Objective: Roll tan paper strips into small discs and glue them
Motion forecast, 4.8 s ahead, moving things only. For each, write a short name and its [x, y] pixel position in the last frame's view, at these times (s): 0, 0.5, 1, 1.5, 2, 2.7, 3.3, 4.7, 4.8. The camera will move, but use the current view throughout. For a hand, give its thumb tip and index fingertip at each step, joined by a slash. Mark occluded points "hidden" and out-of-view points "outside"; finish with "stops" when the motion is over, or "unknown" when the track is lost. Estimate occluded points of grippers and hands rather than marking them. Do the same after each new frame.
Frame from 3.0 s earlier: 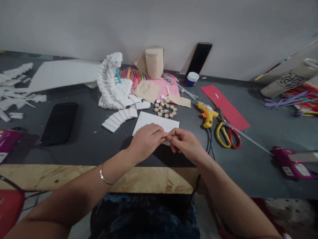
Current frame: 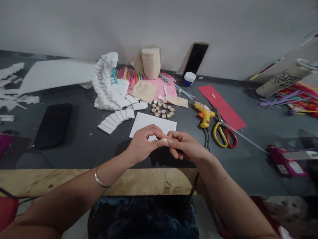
left hand: [170, 142]/[167, 139] [167, 143]/[168, 135] [165, 139]/[165, 137] [170, 142]/[167, 138] [165, 140]/[165, 140] [168, 139]/[166, 136] stops
right hand: [166, 140]/[169, 145] [165, 137]/[167, 140] [166, 138]/[169, 143] [166, 139]/[166, 144] [164, 139]/[167, 144] [165, 137]/[163, 141] [163, 136]/[167, 140] stops

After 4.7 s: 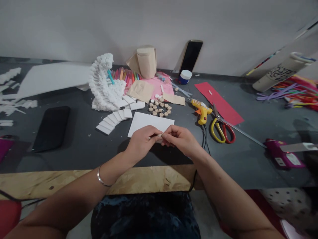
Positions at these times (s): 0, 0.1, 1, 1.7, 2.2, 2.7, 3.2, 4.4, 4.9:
small rolled tan paper disc: [160, 137] [160, 137] [159, 133] [158, 131] [160, 131] [161, 136] [165, 135] [157, 126] [154, 125]
left hand: [162, 136]/[162, 138] [164, 136]/[162, 137] [162, 137]/[161, 130] [162, 134]/[159, 129] [163, 135]/[164, 130] [162, 137]/[163, 136] [167, 136]/[164, 137] [156, 126]/[155, 128] [153, 126]/[154, 128]

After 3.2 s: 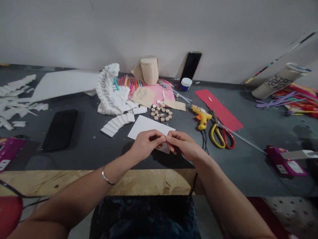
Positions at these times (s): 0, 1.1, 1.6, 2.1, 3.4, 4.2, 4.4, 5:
small rolled tan paper disc: [165, 138] [159, 130] [156, 129] [158, 134] [161, 133] [157, 132] stops
yellow hot glue gun: [201, 118] [201, 118] [201, 118] [201, 118] [201, 118] [200, 115] [206, 106] [201, 88]
left hand: [167, 139]/[165, 140] [157, 129]/[156, 131] [154, 129]/[156, 131] [157, 133]/[157, 137] [163, 134]/[160, 137] [157, 133]/[156, 134] stops

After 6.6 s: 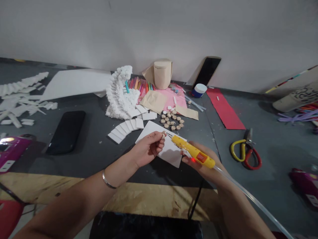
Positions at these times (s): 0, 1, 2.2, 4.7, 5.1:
small rolled tan paper disc: [164, 134] [165, 137] [165, 136] [173, 145] [173, 148]
yellow hot glue gun: [193, 152] [192, 152] [193, 152] [207, 125] [204, 126]
left hand: [164, 134]/[162, 137] [165, 136]/[162, 140] [166, 136]/[162, 140] [175, 146]/[169, 147] [177, 151]/[172, 150]
right hand: [182, 158]/[184, 153] [179, 158]/[187, 157] [180, 157]/[187, 158] [216, 123]/[203, 127] [205, 143]/[196, 142]

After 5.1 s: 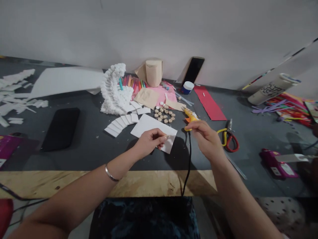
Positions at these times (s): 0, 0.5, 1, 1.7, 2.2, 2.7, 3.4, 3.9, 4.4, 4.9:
small rolled tan paper disc: [166, 137] [166, 137] [166, 136] [164, 135] [165, 136] [164, 135] [163, 132] [159, 129] [161, 129] [163, 132]
left hand: [169, 138]/[165, 139] [170, 139]/[166, 140] [170, 137]/[166, 138] [168, 135]/[167, 135] [170, 138]/[170, 132] [168, 135]/[168, 131] [169, 134]/[164, 131] [164, 130]/[161, 127] [166, 130]/[162, 128] [168, 134]/[163, 130]
right hand: [192, 130]/[185, 130] [179, 132]/[167, 137] [178, 133]/[167, 138] [178, 136]/[167, 137] [178, 136]/[168, 136] [175, 137]/[167, 134] [182, 128]/[177, 125] [182, 126]/[182, 129] [182, 125]/[184, 132] [177, 127]/[176, 130]

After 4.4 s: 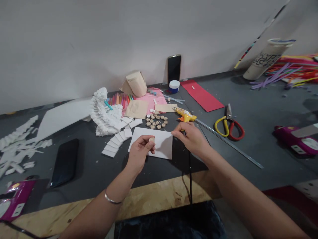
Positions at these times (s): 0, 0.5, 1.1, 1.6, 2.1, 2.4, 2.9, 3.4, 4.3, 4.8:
small rolled tan paper disc: [152, 140] [154, 142] [151, 140] [155, 125] [153, 111] hidden hidden hidden hidden hidden
left hand: [156, 141]/[154, 139] [159, 144]/[155, 140] [155, 142]/[153, 137] [156, 126]/[155, 125] [154, 110]/[157, 108] [158, 124]/[159, 130] [162, 139]/[160, 145] [159, 139]/[160, 144] [170, 144]/[167, 151] [165, 142]/[167, 145]
right hand: [171, 130]/[177, 136] [168, 133]/[169, 136] [166, 136]/[167, 139] [162, 144]/[163, 146] [160, 147]/[163, 147] [162, 142]/[168, 148] [164, 139]/[168, 145] [164, 138]/[164, 142] unknown

